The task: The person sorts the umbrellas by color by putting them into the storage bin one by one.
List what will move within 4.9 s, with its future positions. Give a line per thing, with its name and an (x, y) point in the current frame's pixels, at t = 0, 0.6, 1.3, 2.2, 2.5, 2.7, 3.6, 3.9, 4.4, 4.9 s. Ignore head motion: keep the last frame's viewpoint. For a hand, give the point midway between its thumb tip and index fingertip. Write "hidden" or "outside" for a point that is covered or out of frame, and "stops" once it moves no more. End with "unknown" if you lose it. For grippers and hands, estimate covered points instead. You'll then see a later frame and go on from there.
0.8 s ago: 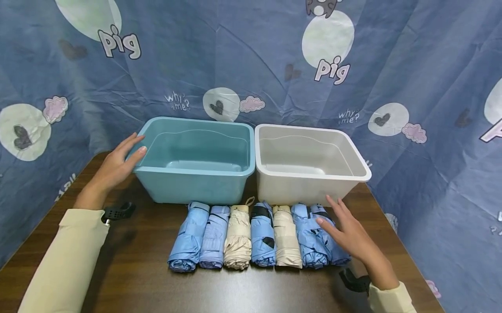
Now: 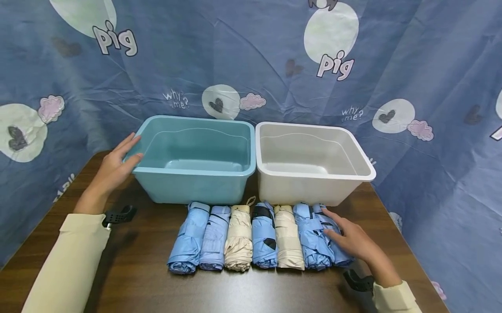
light blue folded umbrella: (333, 237) (333, 237) (343, 233) (325, 199) (296, 174) (283, 166) (245, 142) (230, 142) (203, 143) (180, 148)
right hand: (316, 218) (316, 218) (327, 215) (312, 178) (285, 155) (274, 145) (236, 124) (220, 124) (193, 124) (172, 130)

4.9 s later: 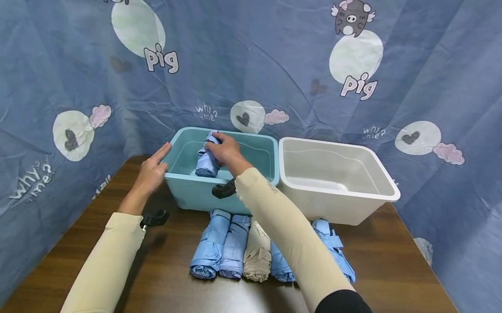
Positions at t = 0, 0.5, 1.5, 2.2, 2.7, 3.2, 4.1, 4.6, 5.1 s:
light blue folded umbrella: (209, 156) (204, 161) (207, 172) stops
right hand: (203, 139) (196, 148) (198, 150) (230, 141) (276, 160) (314, 201) (324, 226) (318, 231) (317, 232)

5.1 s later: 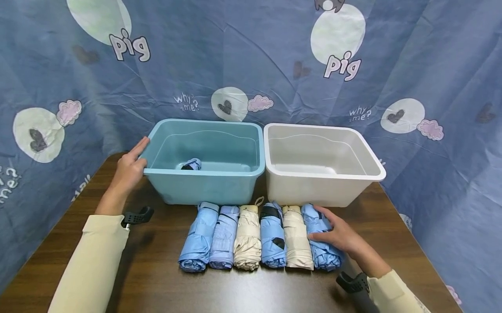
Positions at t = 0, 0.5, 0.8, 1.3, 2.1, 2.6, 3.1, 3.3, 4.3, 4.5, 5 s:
loosely rolled blue umbrella: (322, 237) (327, 236) (328, 231) (322, 230) (296, 191) (261, 165) (235, 152) (227, 147) (205, 152) (207, 153) (209, 158)
right hand: (304, 219) (310, 218) (313, 214) (309, 210) (284, 169) (253, 146) (227, 135) (221, 130) (204, 134) (204, 137) (204, 144)

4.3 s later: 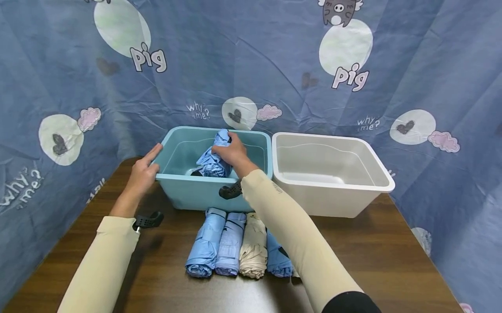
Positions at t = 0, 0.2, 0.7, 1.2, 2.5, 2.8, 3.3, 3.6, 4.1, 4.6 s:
loosely rolled blue umbrella: (217, 156) (218, 158) (219, 163) (221, 170) (234, 170) stops
right hand: (215, 140) (215, 143) (214, 151) (213, 152) (216, 150) (222, 151) (244, 157) (260, 170) (285, 201) (301, 220)

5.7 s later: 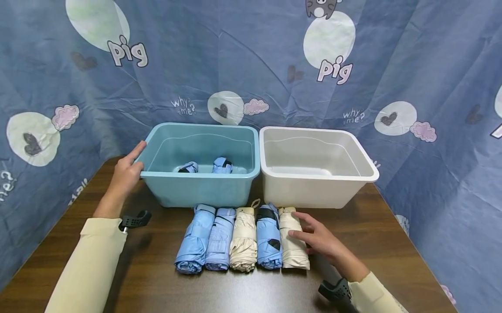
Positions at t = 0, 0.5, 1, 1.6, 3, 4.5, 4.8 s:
cream folded umbrella: (293, 238) (293, 239) (293, 239) (298, 237) (314, 213) (289, 147) (282, 147)
right hand: (283, 221) (276, 225) (277, 226) (284, 223) (301, 198) (280, 134) (273, 137)

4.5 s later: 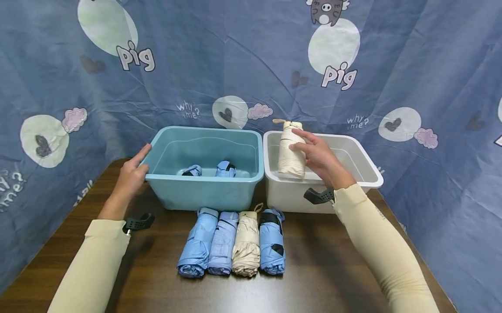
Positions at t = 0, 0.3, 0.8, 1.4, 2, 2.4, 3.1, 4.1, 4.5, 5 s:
cream folded umbrella: (293, 151) (286, 151) (282, 157) (285, 162) (280, 171) stops
right hand: (284, 139) (276, 141) (271, 152) (274, 160) (271, 157) (273, 151) (285, 168) (273, 221) (265, 224) (257, 228)

